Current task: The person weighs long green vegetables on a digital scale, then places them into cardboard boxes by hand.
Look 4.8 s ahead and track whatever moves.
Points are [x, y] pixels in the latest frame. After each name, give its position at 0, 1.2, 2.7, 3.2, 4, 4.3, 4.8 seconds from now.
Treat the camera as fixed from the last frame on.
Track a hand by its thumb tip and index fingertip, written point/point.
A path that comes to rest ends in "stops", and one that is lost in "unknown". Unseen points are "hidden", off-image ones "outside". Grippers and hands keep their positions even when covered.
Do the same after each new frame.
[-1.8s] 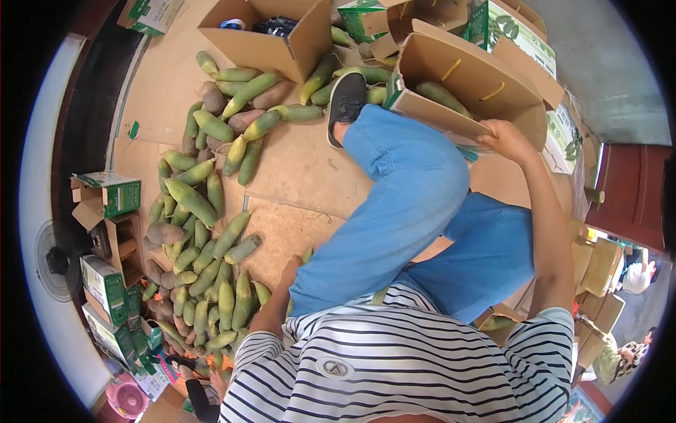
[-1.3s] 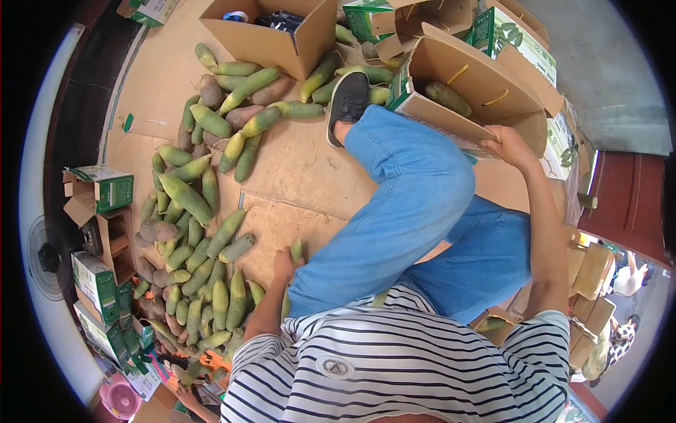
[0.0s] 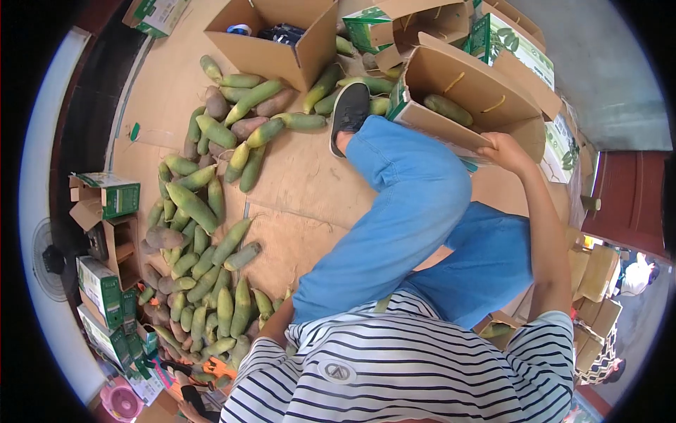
green radish with thin root: hidden hidden [285, 233] [435, 67] [450, 97] stops
plump green radish: hidden hidden hidden hidden [262, 307] [263, 307] [282, 221]
left hand: [315, 286]/[306, 283] [347, 77]/[324, 36] [295, 237]/[275, 220] [449, 80]/[420, 41] [290, 326]/[278, 313] [297, 324]/[278, 314] [295, 237]/[278, 233]

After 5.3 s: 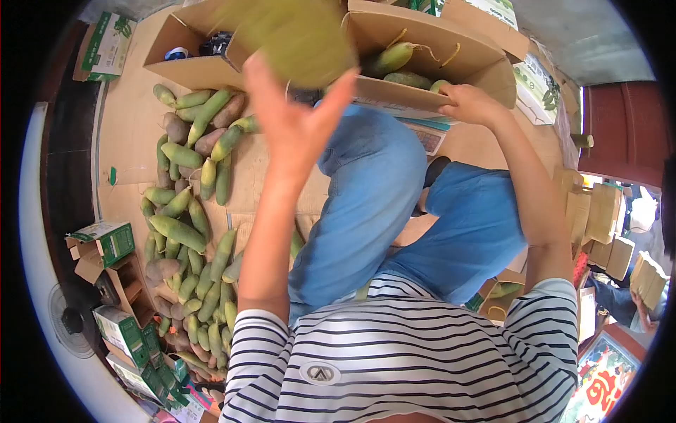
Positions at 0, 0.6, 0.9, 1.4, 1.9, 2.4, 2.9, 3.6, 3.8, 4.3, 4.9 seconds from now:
green-printed cardboard box of radishes: [499, 294] [499, 294] [499, 294] [499, 294] [499, 294] [499, 294] [499, 294] [498, 292] [494, 291] [511, 297] [574, 294]
left hand: [349, 77]/[300, 42] [496, 65]/[472, 28] [385, 28]/[374, 18] [394, 21]/[379, 11] [394, 30]/[375, 19] [391, 23]/[375, 14] [387, 20]/[374, 2] [390, 31]/[373, 16] [370, 42]/[358, 28] [350, 45]/[338, 29] [339, 29]/[326, 19]
right hand: [443, 111]/[445, 98] [454, 108]/[457, 98] [384, 169]/[380, 169] [285, 213]/[283, 214] [294, 225]/[284, 232] [274, 206]/[262, 201] [305, 171]/[284, 173] [526, 301]/[535, 306] [495, 304]/[488, 313] [498, 316]/[499, 319] [494, 254]/[493, 248]

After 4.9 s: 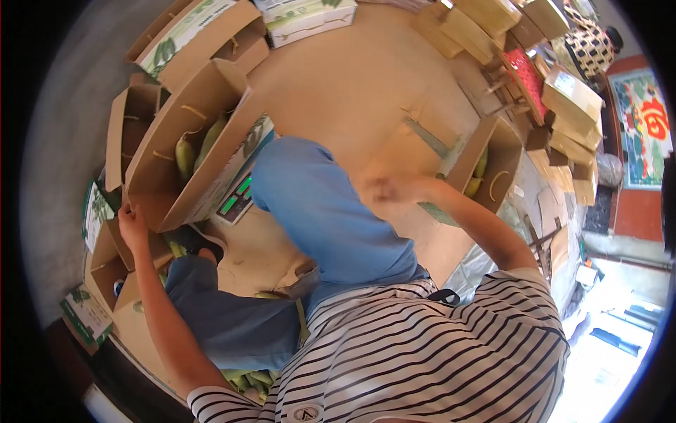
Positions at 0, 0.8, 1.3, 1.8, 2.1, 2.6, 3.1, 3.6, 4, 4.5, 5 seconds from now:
green-printed cardboard box with yellow handles: [198, 150] [192, 143] [288, 89] [455, 138] [448, 129] [389, 125] stops
green and white cardboard box with yellow handles: [206, 44] [206, 44] [206, 44] [206, 44] [206, 44] [206, 44] [206, 44] [197, 54] [177, 68] [190, 145] [189, 153]
left hand: [136, 204]/[128, 206] [146, 201]/[147, 211] [195, 132]/[195, 148] [427, 176]/[417, 186] [335, 147]/[329, 153] [214, 203]/[202, 200] [215, 229]/[201, 213] [209, 248]/[195, 224] [214, 244]/[199, 226] [219, 221]/[204, 213] [216, 216]/[204, 211]
right hand: [393, 179]/[390, 173] [241, 83]/[254, 80] [379, 50]/[386, 52] [488, 99]/[493, 102] [456, 87]/[455, 86] [300, 86]/[300, 89] [199, 61]/[212, 66] [185, 53]/[187, 55] [190, 56]/[196, 56] [226, 138]/[223, 132] [212, 159]/[196, 141]

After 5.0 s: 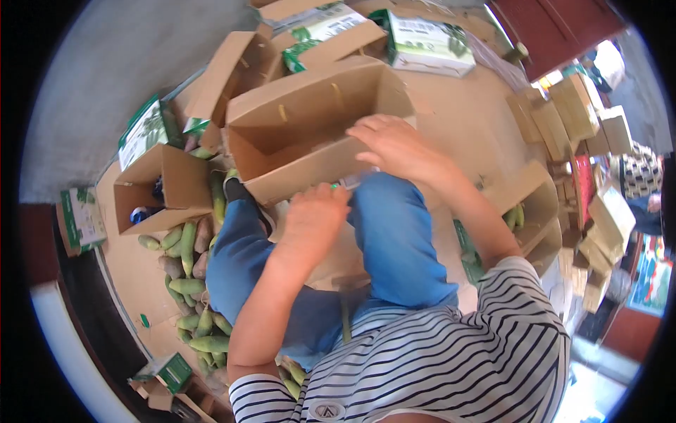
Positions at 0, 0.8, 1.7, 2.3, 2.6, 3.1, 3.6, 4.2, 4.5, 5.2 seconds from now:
green and white cardboard box with yellow handles: [317, 132] [315, 134] [316, 112] stops
pale-tipped green radish: hidden hidden [301, 297] [204, 288] [257, 153] hidden hidden hidden hidden hidden
short gray-green radish: hidden [275, 351] [275, 351] [275, 351] [275, 351] [275, 351] [275, 351] [274, 351] [280, 348] [261, 332]
left hand: [342, 211]/[333, 200] [207, 258]/[200, 254] [316, 306]/[309, 310] [219, 280]/[203, 278] [272, 167]/[229, 140] [270, 164]/[257, 150] [313, 340]/[304, 337] [281, 350]/[275, 349] [277, 347]/[273, 345] [267, 337]/[254, 336]
right hand: [362, 156]/[351, 131] [355, 161]/[349, 144] [350, 147]/[349, 139] [348, 150]/[340, 139] [349, 149]/[345, 139] [344, 151]/[340, 140] [343, 139]/[335, 126] [335, 140]/[330, 128] [340, 135]/[335, 122] [336, 142]/[329, 131]

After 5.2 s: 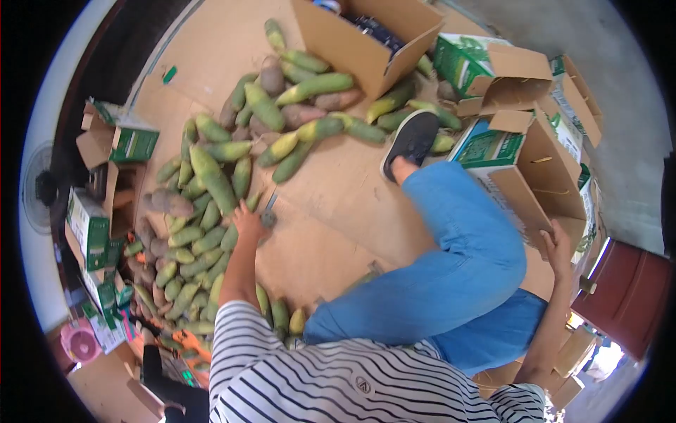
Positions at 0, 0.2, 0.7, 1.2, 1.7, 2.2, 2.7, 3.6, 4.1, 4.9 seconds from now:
short gray-green radish: [263, 220] [265, 219] [319, 246] [373, 199] [582, 221] hidden hidden hidden hidden hidden
long tapered green radish: [243, 217] [247, 215] [293, 235] [348, 178] [581, 196] hidden hidden hidden hidden hidden
dark green radish: hidden hidden hidden hidden hidden hidden [260, 355] [545, 199] hidden hidden
left hand: [267, 233]/[256, 218] [270, 233]/[256, 219] [319, 261]/[317, 240] [381, 219]/[372, 187] [568, 218]/[573, 190] [317, 285]/[309, 272] [290, 340]/[271, 328] [554, 218]/[541, 161] [341, 258]/[334, 247] [229, 314]/[218, 303]

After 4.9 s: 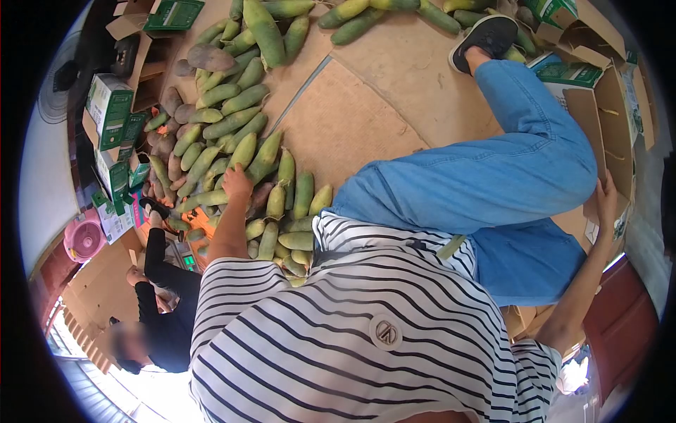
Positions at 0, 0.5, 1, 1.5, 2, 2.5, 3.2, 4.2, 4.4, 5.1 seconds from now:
pointed green radish: [264, 158] [268, 149] [300, 154] [384, 107] [618, 61] hidden hidden hidden hidden hidden
yellow-green radish: [242, 154] [238, 160] [267, 152] [346, 108] [369, 99] [369, 99] [369, 99] [369, 99] [369, 99] [408, 123]
large green radish: [264, 31] [264, 31] [264, 31] [264, 31] [264, 31] [264, 31] [273, 27] [616, 119] [610, 144] hidden
left hand: [248, 180]/[239, 167] [272, 162]/[254, 143] [300, 169]/[287, 144] [385, 124]/[369, 103] [624, 107]/[609, 49] [411, 37]/[396, 23] [304, 43]/[284, 46] [620, 137]/[635, 110] [612, 119]/[621, 96] [419, 129]/[406, 110]

